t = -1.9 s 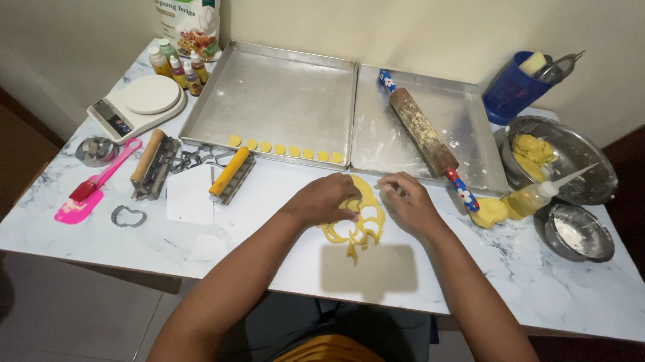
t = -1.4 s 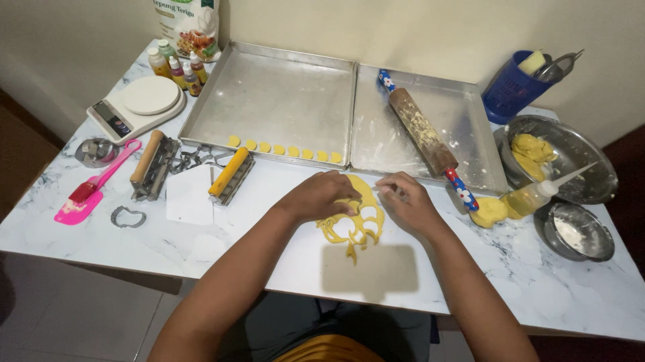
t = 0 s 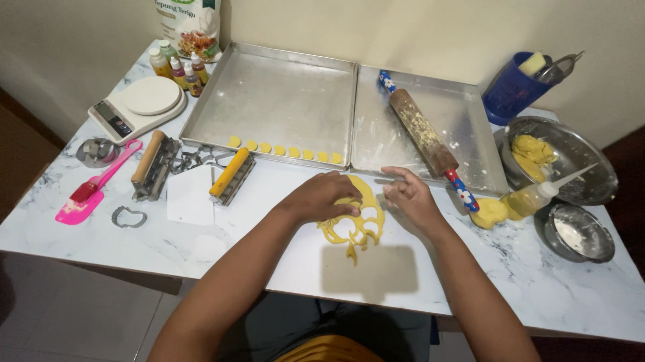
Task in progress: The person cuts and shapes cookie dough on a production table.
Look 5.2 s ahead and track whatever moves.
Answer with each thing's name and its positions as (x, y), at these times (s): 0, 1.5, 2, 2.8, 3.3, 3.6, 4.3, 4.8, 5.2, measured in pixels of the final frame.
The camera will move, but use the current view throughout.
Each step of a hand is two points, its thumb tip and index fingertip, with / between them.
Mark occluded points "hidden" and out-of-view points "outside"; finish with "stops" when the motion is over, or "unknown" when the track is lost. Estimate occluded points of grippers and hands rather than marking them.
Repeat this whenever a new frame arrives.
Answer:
left hand: (357, 216)/(358, 201) (350, 215)/(353, 202) (351, 213)/(349, 203) (354, 216)/(347, 206) (353, 215)/(352, 204) (352, 214)/(349, 205) (348, 216)/(344, 207) (349, 219)/(349, 208) (357, 224)/(359, 207)
right hand: (385, 191)/(382, 171) (366, 211)/(362, 201) (359, 216)/(355, 199) (358, 217)/(359, 206) (357, 217)/(358, 204) (356, 217)/(359, 205) (356, 220)/(364, 213) (361, 222)/(359, 207) (375, 205)/(370, 192)

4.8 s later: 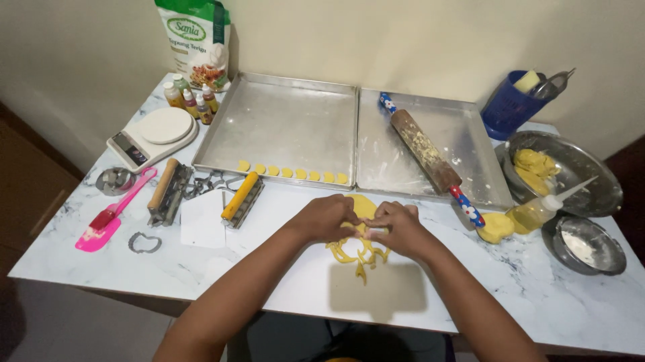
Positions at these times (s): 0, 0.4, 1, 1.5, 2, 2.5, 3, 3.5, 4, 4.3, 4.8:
right hand: (368, 240)/(365, 226) (381, 223)/(376, 210) (385, 216)/(380, 206) (384, 223)/(378, 215) (381, 242)/(364, 233) (375, 234)/(368, 233) (373, 232)/(369, 227) (372, 230)/(367, 227) stops

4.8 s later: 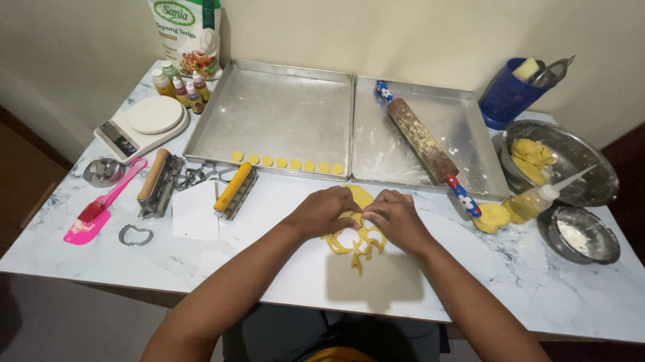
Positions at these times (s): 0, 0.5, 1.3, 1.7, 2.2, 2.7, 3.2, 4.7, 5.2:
small metal cookie cutter: (358, 218) (330, 199) (319, 195) stops
left hand: (359, 230)/(359, 214) (334, 207)/(334, 192) (359, 237)/(371, 229) (361, 235)/(366, 229) (358, 236)/(369, 228) (362, 229)/(363, 222) (361, 220)/(365, 215) (360, 232)/(362, 225) (360, 228)/(363, 219)
right hand: (367, 217)/(364, 215) (374, 212)/(369, 208) (376, 214)/(378, 213) (376, 212)/(379, 211) (376, 212)/(381, 211) (380, 217)/(376, 213) (374, 232)/(367, 205) (372, 215)/(366, 205) (374, 213)/(367, 204)

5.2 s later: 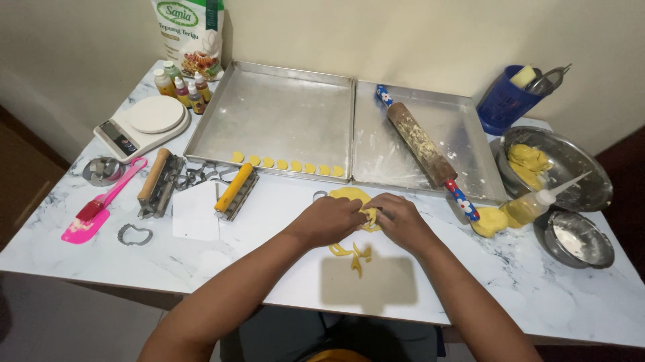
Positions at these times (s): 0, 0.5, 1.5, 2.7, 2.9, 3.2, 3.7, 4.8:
small cut-out dough piece: hidden hidden (358, 211) (368, 205) (365, 206) (368, 198) stops
left hand: (361, 230)/(363, 221) (357, 226)/(352, 221) (363, 222)/(359, 206) (362, 214)/(366, 206) (359, 211)/(366, 198) (353, 201)/(363, 179) (362, 203)/(363, 195) (363, 204)/(362, 196)
right hand: (375, 215)/(368, 206) (375, 215)/(369, 206) (377, 216)/(370, 204) (377, 207)/(367, 202) (372, 208)/(368, 203) (374, 206)/(376, 196) stops

